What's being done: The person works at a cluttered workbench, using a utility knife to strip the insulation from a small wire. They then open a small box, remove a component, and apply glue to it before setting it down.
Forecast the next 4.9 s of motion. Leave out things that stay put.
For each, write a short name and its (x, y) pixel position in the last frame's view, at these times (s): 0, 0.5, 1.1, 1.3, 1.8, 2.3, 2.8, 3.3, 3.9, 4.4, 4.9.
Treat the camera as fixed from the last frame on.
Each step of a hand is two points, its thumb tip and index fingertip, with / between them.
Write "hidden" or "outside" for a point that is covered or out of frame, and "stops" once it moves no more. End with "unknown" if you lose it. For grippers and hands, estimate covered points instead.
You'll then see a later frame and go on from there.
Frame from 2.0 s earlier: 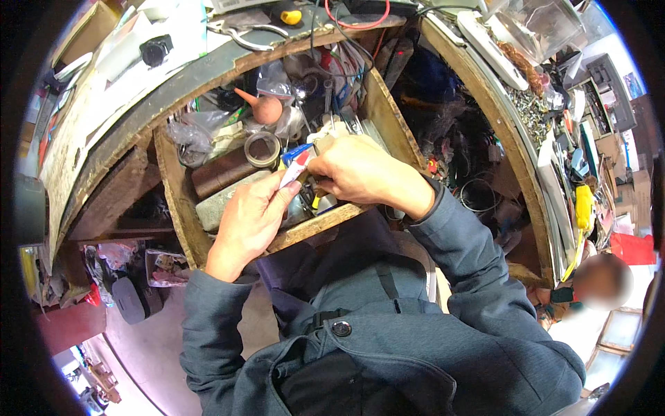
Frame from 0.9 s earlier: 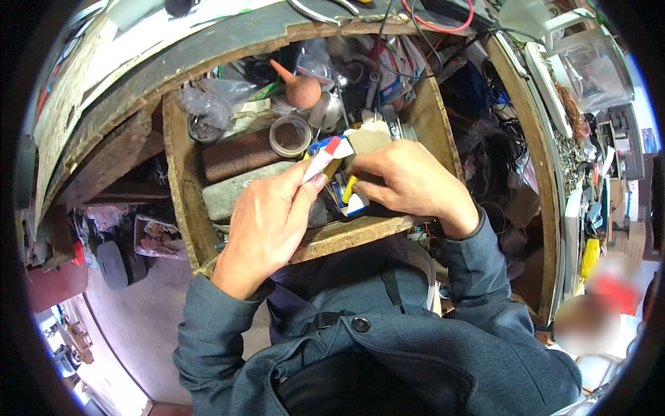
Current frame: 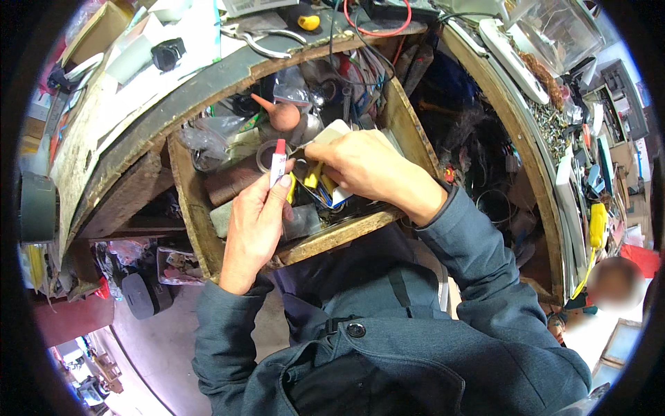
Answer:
white glue tube with red cap: (279, 165) (280, 163) (280, 161) (281, 161) (276, 166) (281, 171) (273, 170) (295, 176) (290, 179) (264, 169) (266, 151)
small blue and white cardboard box: (322, 175) (323, 174) (325, 171) (327, 169) (322, 156) (321, 150) (316, 153) (307, 152) (308, 143) (312, 171) (324, 163)
left hand: (288, 178)/(291, 164) (277, 182)/(293, 164) (277, 179)/(294, 164) (277, 181)/(293, 164) (269, 184)/(300, 173) (272, 183)/(309, 183) (265, 184)/(303, 176) (287, 194)/(309, 191) (282, 198)/(314, 190) (260, 189)/(294, 185) (264, 173)/(279, 172)
right hand: (332, 171)/(322, 161) (333, 168)/(322, 154) (341, 168)/(330, 127) (338, 163)/(333, 127) (342, 141)/(335, 110) (340, 140)/(337, 108) (343, 149)/(326, 106) (329, 156)/(319, 95) (337, 146)/(329, 88) (336, 170)/(306, 122) (341, 167)/(329, 120)

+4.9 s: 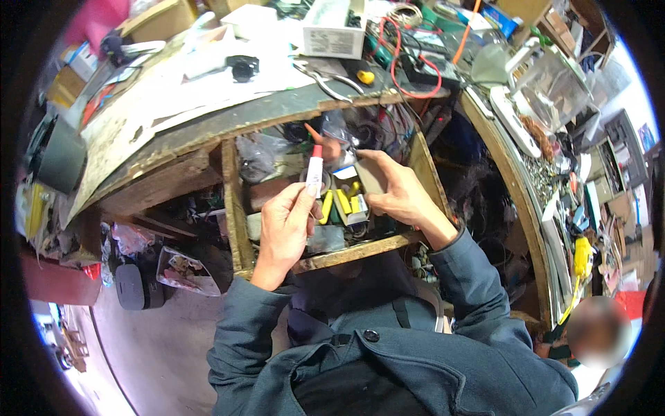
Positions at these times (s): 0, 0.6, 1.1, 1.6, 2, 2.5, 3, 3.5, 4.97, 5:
white glue tube with red cap: (314, 172) (271, 160) (280, 161) (281, 161) (281, 160) (264, 162) (267, 166) (266, 167) (278, 172) (277, 172)
small blue and white cardboard box: (353, 192) (294, 79) stops
yellow glue tube: hidden hidden hidden hidden (284, 214) (276, 212) (262, 201) stops
small crumpled silver-white tube: hidden hidden hidden hidden (337, 161) (293, 165) (290, 171) (295, 174) (298, 181) (297, 181)
left hand: (310, 189)/(319, 192) (267, 175)/(277, 178) (276, 178)/(286, 180) (279, 179)/(287, 182) (275, 175)/(286, 175) (272, 177)/(275, 173) (281, 182)/(275, 177) (280, 183)/(278, 181) (289, 187)/(285, 185) (289, 187)/(285, 185)
right hand: (368, 197)/(362, 157) (306, 66)/(302, 41) (378, 124)/(382, 117) (393, 177)/(395, 177) (342, 179)/(331, 155) (305, 171)/(297, 165) (305, 169)/(295, 161) stops

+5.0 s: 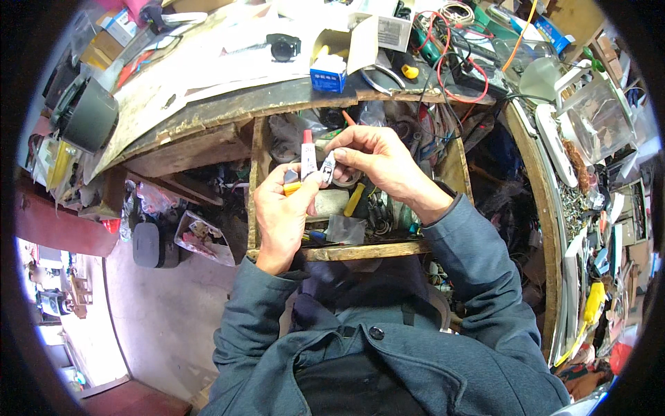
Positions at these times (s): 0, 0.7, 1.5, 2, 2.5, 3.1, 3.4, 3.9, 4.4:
white glue tube with red cap: (308, 156) (311, 158) (299, 153) (317, 149) (328, 167) (321, 177) (328, 167) stops
yellow glue tube: (292, 186) (303, 205) (292, 202) (296, 194) (300, 187) (295, 186) stops
small crumpled silver-white tube: (326, 168) (332, 163) (377, 109) (394, 79) (374, 75) stops
left hand: (317, 173)/(314, 170) (304, 168)/(315, 167) (289, 165)/(302, 164) (308, 163)/(319, 163) (320, 175)/(319, 167) (310, 177)/(309, 172) (314, 174)/(319, 171) (320, 173)/(322, 172) (317, 178)/(321, 175)
right hand: (334, 153)/(326, 153) (337, 153)/(327, 148) (385, 104)/(385, 101) (391, 80)/(392, 72) (339, 168)/(338, 165) (336, 184)/(337, 176) (347, 153)/(344, 156) (347, 158)/(347, 159) (346, 165)/(346, 157)

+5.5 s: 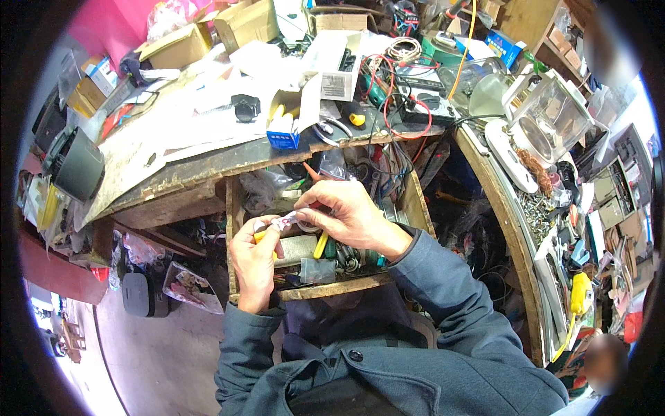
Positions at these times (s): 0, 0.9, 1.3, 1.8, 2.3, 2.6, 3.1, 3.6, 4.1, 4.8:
white glue tube with red cap: (287, 220) (292, 216) (287, 219) (292, 244) hidden hidden hidden hidden hidden hidden
yellow glue tube: (261, 236) (260, 235) (258, 234) (272, 240) (282, 241) hidden hidden hidden hidden hidden
left hand: (278, 225)/(280, 219) (280, 225)/(279, 222) (278, 222)/(277, 214) (290, 229)/(287, 224) (293, 233)/(291, 227) (296, 237)/(292, 230) (296, 243)/(291, 237) (261, 261)/(256, 252) (256, 287)/(248, 276) (234, 309)/(228, 303)
right hand: (303, 212)/(304, 207) (306, 208)/(305, 209) (300, 226)/(301, 222) (295, 223)/(295, 218) (308, 231)/(304, 222) (309, 234)/(305, 225) (301, 223)/(306, 222) (274, 251)/(274, 242) (274, 285)/(270, 274) (243, 285)/(250, 282)

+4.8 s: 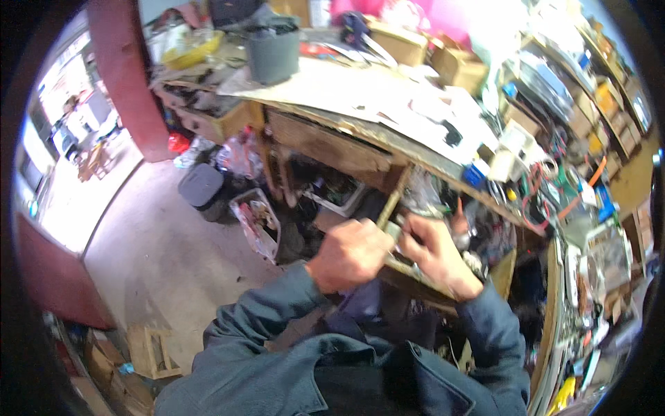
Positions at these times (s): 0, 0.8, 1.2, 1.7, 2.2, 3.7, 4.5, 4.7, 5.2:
white glue tube with red cap: hidden (340, 221) (408, 206) (473, 200) (444, 215) (451, 183) (439, 214) (442, 214) (443, 210)
yellow glue tube: hidden (318, 238) (369, 220) (406, 216) (413, 229) (420, 208) stops
left hand: (380, 252)/(387, 244) (341, 223)/(340, 215) (394, 215)/(392, 201) (407, 179)/(425, 196) (425, 192)/(437, 216) (422, 214)/(427, 200) (422, 213)/(425, 199) (423, 217)/(424, 202) (422, 222)/(426, 204)
right hand: (401, 240)/(406, 242) (351, 231)/(338, 214) (405, 219)/(403, 214) (470, 208)/(470, 205) (433, 215)/(427, 219) (457, 184)/(458, 190) (442, 214)/(437, 223) (444, 211)/(436, 220) (445, 210)/(438, 216)

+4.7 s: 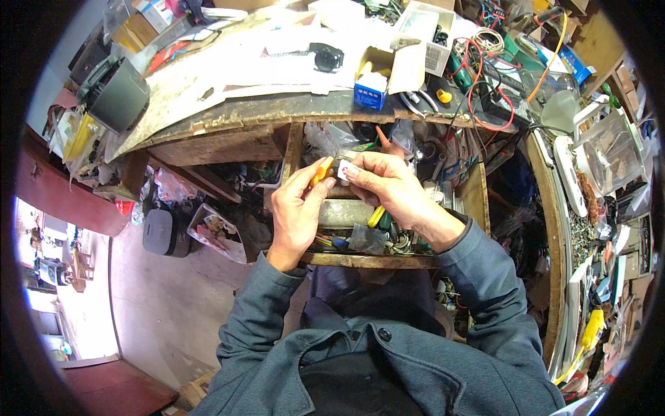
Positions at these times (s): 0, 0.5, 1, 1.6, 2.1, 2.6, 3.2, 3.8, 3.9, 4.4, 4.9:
yellow glue tube: (322, 172) (323, 175) (325, 179) (327, 181) (327, 182) (327, 182) (324, 178) (327, 180) stops
left hand: (330, 182)/(325, 161) (332, 188)/(326, 164) (335, 190)/(329, 167) (335, 192)/(329, 169) (336, 193)/(331, 169) (337, 194)/(330, 170) (334, 190)/(326, 168) (335, 190)/(327, 168) stops
right hand: (346, 168)/(343, 181) (349, 164)/(345, 173) (347, 173)/(350, 186) (348, 174)/(349, 186) (347, 174)/(349, 186) (348, 174)/(348, 187) (352, 170)/(346, 180) (351, 173)/(345, 180) (351, 173)/(344, 179) (349, 175)/(345, 184) (355, 176)/(354, 165)

